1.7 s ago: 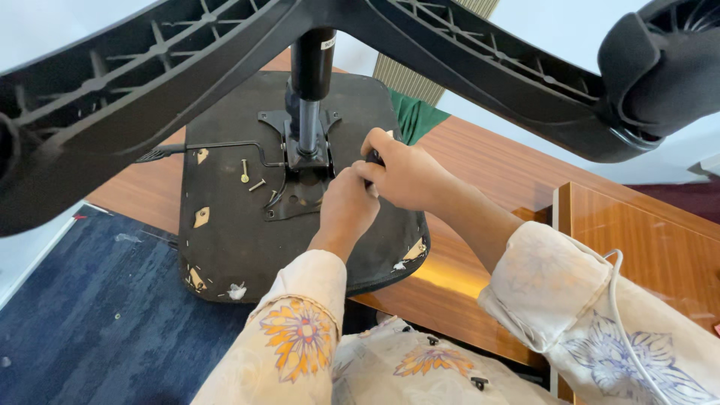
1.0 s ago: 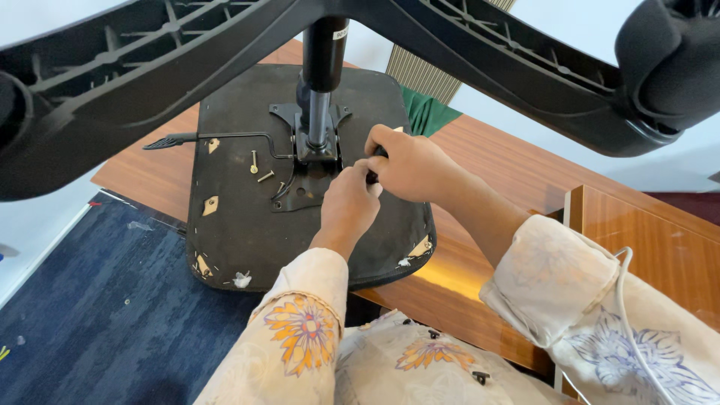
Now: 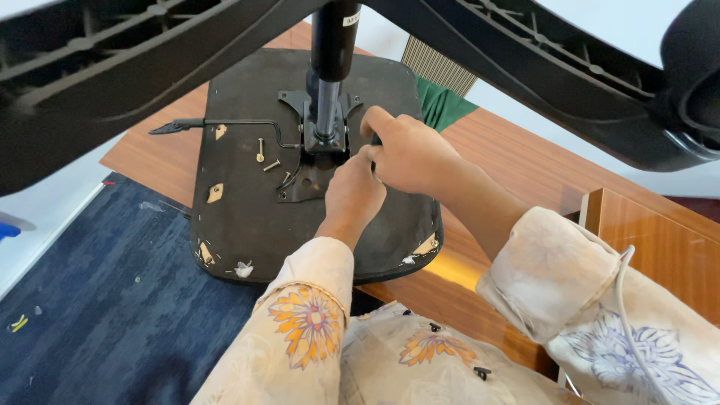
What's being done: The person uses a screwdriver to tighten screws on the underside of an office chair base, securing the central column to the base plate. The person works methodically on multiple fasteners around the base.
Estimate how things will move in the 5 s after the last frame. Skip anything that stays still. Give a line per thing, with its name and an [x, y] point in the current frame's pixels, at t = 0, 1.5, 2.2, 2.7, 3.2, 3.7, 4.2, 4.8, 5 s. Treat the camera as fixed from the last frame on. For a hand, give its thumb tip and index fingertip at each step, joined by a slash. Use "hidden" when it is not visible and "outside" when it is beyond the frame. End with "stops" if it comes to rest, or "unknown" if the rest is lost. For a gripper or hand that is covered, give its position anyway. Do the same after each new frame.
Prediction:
black-handled screwdriver: [374, 153] [379, 149] [387, 145] [384, 152] [382, 160] [387, 152] [391, 157] [391, 150] [387, 147]
left hand: [374, 172]/[375, 162] [379, 174]/[372, 147] [389, 167]/[376, 151] [385, 168]/[373, 154] [386, 170]/[379, 149] [396, 170]/[382, 154] [391, 173]/[384, 153] [395, 167]/[382, 150] [390, 169]/[377, 152]
right hand: [369, 154]/[371, 136] [383, 160]/[370, 153] [368, 142]/[391, 119] [384, 162]/[376, 144] [379, 171]/[371, 158] [392, 155]/[382, 146] [386, 145]/[404, 133] [382, 149]/[390, 142] [381, 152]/[379, 140]

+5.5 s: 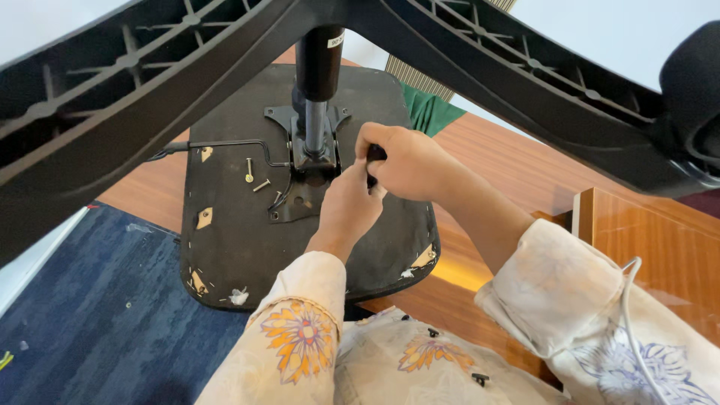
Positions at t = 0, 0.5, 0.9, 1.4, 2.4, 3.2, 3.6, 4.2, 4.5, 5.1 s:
black-handled screwdriver: [374, 163] [384, 167] [377, 164] [376, 165] [385, 164] [386, 174] [379, 169] [354, 140] [364, 144] [366, 159]
left hand: [386, 181]/[373, 161] [390, 189]/[379, 173] [376, 188]/[371, 180] [380, 187]/[368, 172] [393, 194]/[373, 171] [395, 195]/[373, 179] [387, 190]/[371, 178] [363, 160]/[348, 148] [366, 167]/[355, 159] [382, 189]/[362, 175]
right hand: [375, 168]/[367, 159] [376, 168]/[384, 153] [369, 169]/[375, 156] [367, 159]/[378, 140] [376, 152]/[387, 145] [389, 181]/[380, 177] [362, 161]/[380, 149] [360, 159]/[386, 153] [345, 151]/[373, 133] [351, 163]/[370, 152]

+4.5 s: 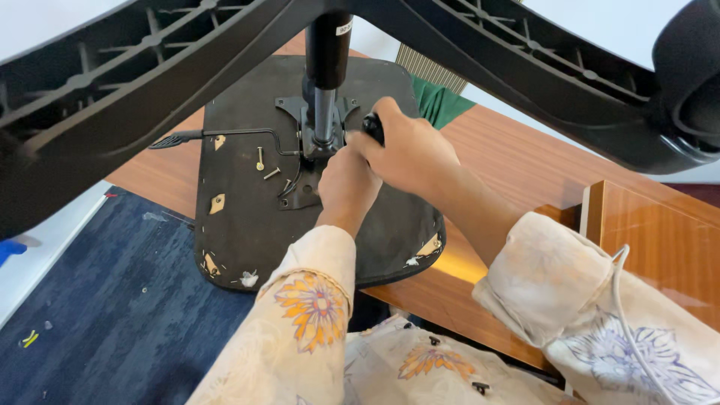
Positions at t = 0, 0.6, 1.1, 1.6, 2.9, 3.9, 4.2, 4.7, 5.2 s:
black-handled screwdriver: [372, 133] [374, 149] [386, 154] [395, 157] [380, 146] [393, 158] [391, 159] [386, 166] [387, 153]
left hand: [375, 157]/[363, 149] [390, 179]/[370, 165] [399, 174]/[382, 169] [395, 174]/[386, 159] [387, 172]/[366, 153] [407, 181]/[380, 163] [404, 177]/[378, 164] [400, 180]/[381, 160] [394, 174]/[377, 161]
right hand: [354, 139]/[381, 121] [360, 151]/[378, 140] [371, 151]/[392, 141] [384, 153]/[402, 140] [371, 149]/[390, 143] [394, 161]/[389, 148] [388, 133]/[392, 118] [376, 141]/[399, 142] [379, 160]/[387, 152]

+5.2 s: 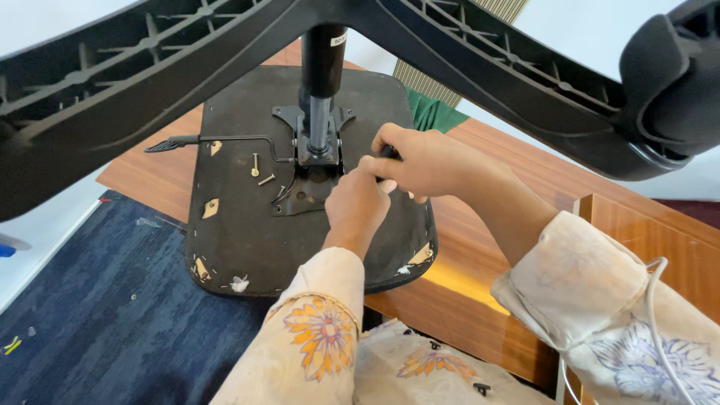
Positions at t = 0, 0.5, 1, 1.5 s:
left hand: [392, 182]/[375, 168] [390, 192]/[379, 169] [402, 187]/[386, 167] [402, 182]/[390, 162]
right hand: [377, 168]/[386, 160] [377, 166]/[390, 165] [385, 155]/[391, 130] [394, 143]/[402, 136]

